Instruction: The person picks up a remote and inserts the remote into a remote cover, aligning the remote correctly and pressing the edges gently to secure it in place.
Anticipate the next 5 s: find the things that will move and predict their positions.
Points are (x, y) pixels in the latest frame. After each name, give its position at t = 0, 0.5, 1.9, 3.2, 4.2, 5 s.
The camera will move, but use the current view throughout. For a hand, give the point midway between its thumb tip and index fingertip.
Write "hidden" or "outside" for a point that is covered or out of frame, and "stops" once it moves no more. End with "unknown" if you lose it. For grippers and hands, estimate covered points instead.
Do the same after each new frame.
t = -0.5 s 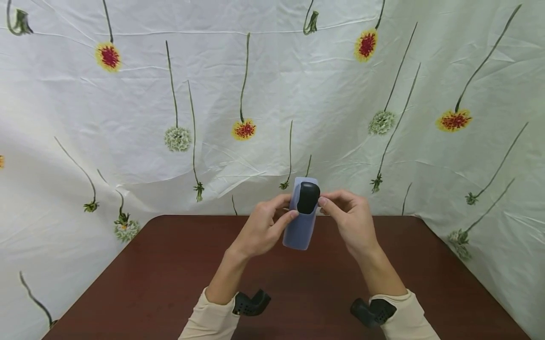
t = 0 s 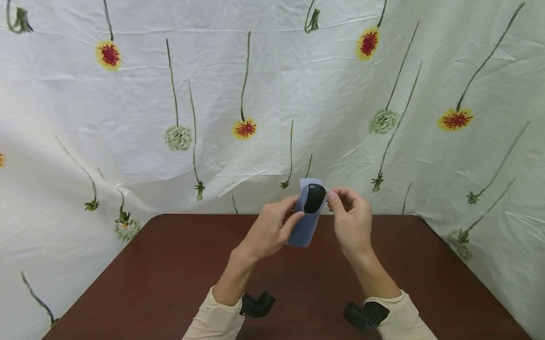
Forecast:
black remote control: (307, 210) (307, 208) (302, 204) (292, 208) (291, 210) (303, 204)
translucent silicone remote cover: (305, 213) (306, 211) (300, 207) (294, 207) (292, 213) (301, 207)
left hand: (296, 208) (295, 205) (281, 195) (273, 199) (271, 193) (287, 214)
right hand: (318, 194) (313, 192) (288, 207) (283, 216) (278, 216) (289, 204)

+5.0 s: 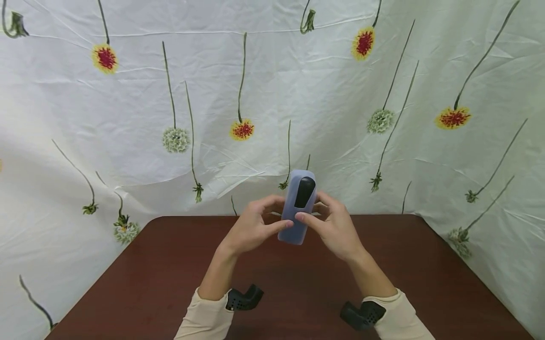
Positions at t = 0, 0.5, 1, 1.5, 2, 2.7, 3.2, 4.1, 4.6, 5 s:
black remote control: (300, 205) (301, 206) (302, 211) (302, 212) (306, 211) (308, 214) (307, 211) (303, 210) (298, 214) (300, 205)
translucent silicone remote cover: (298, 208) (298, 209) (299, 212) (299, 213) (303, 213) (308, 215) (306, 212) (302, 211) (298, 214) (300, 205)
left hand: (284, 215) (285, 216) (284, 221) (285, 223) (290, 222) (294, 223) (293, 220) (289, 217) (282, 212) (274, 195)
right hand: (286, 205) (296, 197) (307, 195) (308, 198) (316, 194) (321, 192) (312, 190) (296, 203) (293, 215) (298, 213)

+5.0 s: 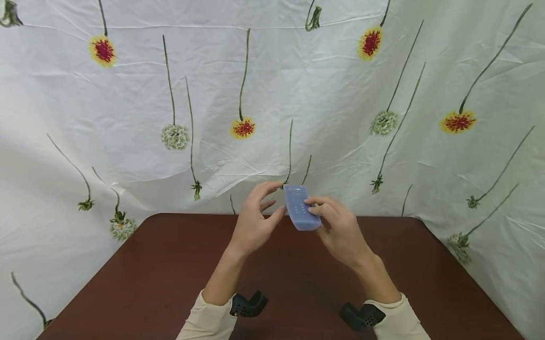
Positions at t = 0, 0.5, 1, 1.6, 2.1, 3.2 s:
black remote control: (301, 208) (297, 206) (295, 202) (299, 205) (298, 214) (294, 264)
translucent silicone remote cover: (301, 208) (297, 206) (295, 202) (299, 205) (298, 214) (294, 264)
left hand: (275, 197) (278, 198) (277, 197) (280, 201) (282, 210) (278, 259)
right hand: (299, 216) (297, 218) (299, 206) (296, 202) (295, 210) (289, 258)

